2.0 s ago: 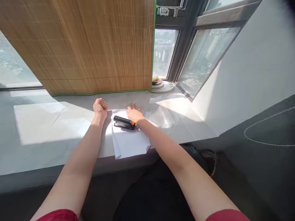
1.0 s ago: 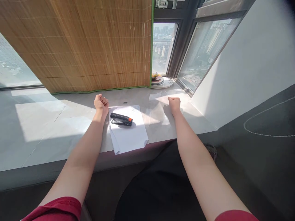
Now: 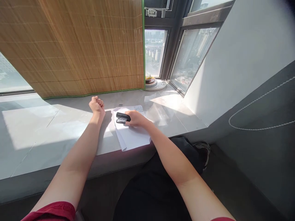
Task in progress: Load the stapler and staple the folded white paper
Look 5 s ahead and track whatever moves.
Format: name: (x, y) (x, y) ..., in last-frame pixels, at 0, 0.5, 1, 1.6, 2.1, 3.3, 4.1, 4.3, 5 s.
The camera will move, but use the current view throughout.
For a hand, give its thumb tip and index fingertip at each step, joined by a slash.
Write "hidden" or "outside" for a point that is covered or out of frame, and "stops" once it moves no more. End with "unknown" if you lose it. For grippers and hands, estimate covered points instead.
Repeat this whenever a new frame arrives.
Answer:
black stapler with orange button: (124, 118) (141, 114) (147, 115) (147, 116) (147, 115) (136, 110) (149, 115) stops
folded white paper: (132, 130) (146, 126) stops
strip of staples: hidden hidden hidden hidden hidden hidden (127, 109) (130, 107) (157, 97)
left hand: (98, 95)/(93, 103) (131, 113)/(130, 114) (130, 116)/(131, 115) (130, 116)/(131, 116) (130, 115)/(130, 116) (125, 103)/(126, 106) (128, 105)/(130, 104) (130, 101)/(132, 103) (121, 102)/(120, 99)
right hand: (128, 124)/(129, 121) (145, 118)/(145, 116) (147, 117)/(147, 114) (158, 112)/(158, 114) (148, 114)/(148, 110) (138, 112)/(131, 111) (148, 119)/(147, 114) (144, 115)/(146, 111) (157, 99)/(156, 99)

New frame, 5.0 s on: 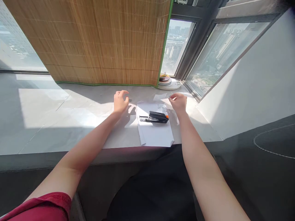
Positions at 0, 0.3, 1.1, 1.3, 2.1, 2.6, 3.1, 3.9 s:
black stapler with orange button: (158, 117) (158, 117) (154, 116) (153, 116) (153, 116) (154, 111) (153, 112) (158, 113)
strip of staples: (130, 100) (130, 100) (140, 99) (140, 99) (144, 105) (146, 110) (147, 111) hidden
left hand: (130, 97)/(130, 94) (130, 103)/(130, 104) (143, 100)/(141, 99) (142, 101)/(141, 100) (147, 107)/(145, 104) (150, 111)/(148, 111) (151, 113)/(149, 114) (149, 116)/(150, 113)
right hand: (169, 99)/(168, 99) (177, 104)/(175, 105) (148, 119)/(145, 109) (150, 119)/(150, 118) (149, 118)/(155, 117) (150, 113)/(155, 112) (150, 114)/(154, 113) (155, 117)/(157, 115)

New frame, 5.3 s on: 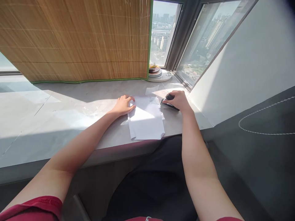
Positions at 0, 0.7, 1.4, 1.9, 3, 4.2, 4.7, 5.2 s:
black stapler with orange button: (171, 101) (166, 100) (159, 101) (158, 101) (164, 102) (151, 101) (140, 112) (140, 112)
folded white paper: (146, 119) (145, 120) (150, 125) (150, 126) (150, 126) (146, 121) stops
left hand: (133, 106)/(134, 102) (128, 104)/(132, 99) (133, 107)/(136, 103) (133, 108)/(135, 104) (133, 108)/(135, 104) (131, 104)/(130, 102) (130, 103)/(130, 101) (124, 95)/(127, 98)
right hand: (162, 102)/(166, 100) (160, 100)/(160, 97) (150, 96)/(153, 98) (151, 95)/(152, 101) (146, 99)/(147, 102) (150, 102)/(151, 98) (150, 95)/(154, 102) (153, 97)/(152, 102)

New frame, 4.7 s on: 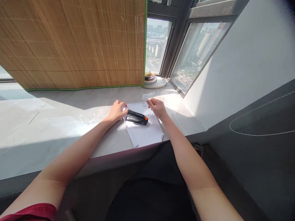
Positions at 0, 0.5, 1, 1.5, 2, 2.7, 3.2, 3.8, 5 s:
black stapler with orange button: (137, 118) (137, 118) (151, 114) (167, 114) (167, 114) (156, 115) (109, 126) (107, 126) (135, 120)
folded white paper: (143, 126) (143, 126) (157, 124) (172, 123) (172, 123) (160, 122) (116, 136) (114, 135) (140, 129)
left hand: (127, 109)/(127, 108) (121, 102)/(124, 105) (118, 101)/(121, 104) (119, 101)/(122, 105) (118, 101)/(120, 104) (98, 92)/(97, 99) (84, 88)/(82, 99) (86, 88)/(83, 100) (98, 92)/(91, 101)
right hand: (146, 102)/(150, 108) (149, 104)/(149, 109) (152, 118)/(147, 108) (172, 105)/(170, 106) (179, 108)/(182, 111) (154, 103)/(153, 99) (110, 111)/(111, 104) (148, 104)/(149, 107) (149, 116)/(143, 115)

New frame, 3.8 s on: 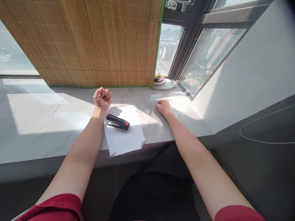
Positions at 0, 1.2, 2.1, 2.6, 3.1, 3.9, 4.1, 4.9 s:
black stapler with orange button: (118, 122) (144, 118) (146, 119) (150, 118) (150, 118) (148, 117) (149, 114) (149, 110)
folded white paper: (124, 131) (150, 127) (153, 129) stops
left hand: (104, 86)/(100, 96) (113, 90)/(107, 98) (137, 114)/(138, 112) (137, 113)/(138, 112) (137, 112)/(137, 112) (136, 112)/(137, 112) (135, 107)/(137, 108) (135, 98)/(136, 106)
right hand: (157, 104)/(158, 108) (157, 116)/(151, 114) (149, 121)/(149, 119) (160, 110)/(158, 114) (161, 113)/(168, 118) (150, 120)/(151, 115) (150, 118)/(150, 113) (154, 113)/(147, 110)

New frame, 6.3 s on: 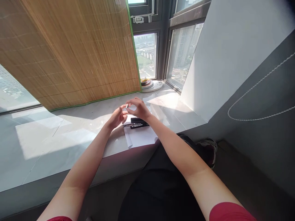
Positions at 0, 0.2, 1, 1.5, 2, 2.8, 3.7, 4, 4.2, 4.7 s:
black stapler with orange button: (140, 123) (140, 123) (140, 123) (138, 119) (142, 117) (142, 117) (138, 119) (137, 120) (142, 115) (161, 107)
strip of staples: (127, 106) (151, 96) (156, 100) (160, 103) (160, 103) (160, 103) (160, 103) (160, 103) (160, 103) hidden
left hand: (123, 106)/(128, 107) (118, 107)/(117, 107) (120, 108)/(120, 107) (120, 105)/(119, 104) (133, 117)/(133, 117) (135, 119)/(135, 118) (134, 119)/(132, 115) (134, 121)/(131, 116) (130, 114)/(129, 113) (128, 114)/(127, 111)
right hand: (129, 107)/(127, 105) (151, 99)/(149, 96) (147, 104)/(147, 107) (137, 122)/(137, 119) (141, 119)/(143, 117) (142, 119)/(143, 117) (136, 121)/(138, 119) (135, 123)/(138, 120) (140, 118)/(143, 115) (160, 109)/(160, 107)

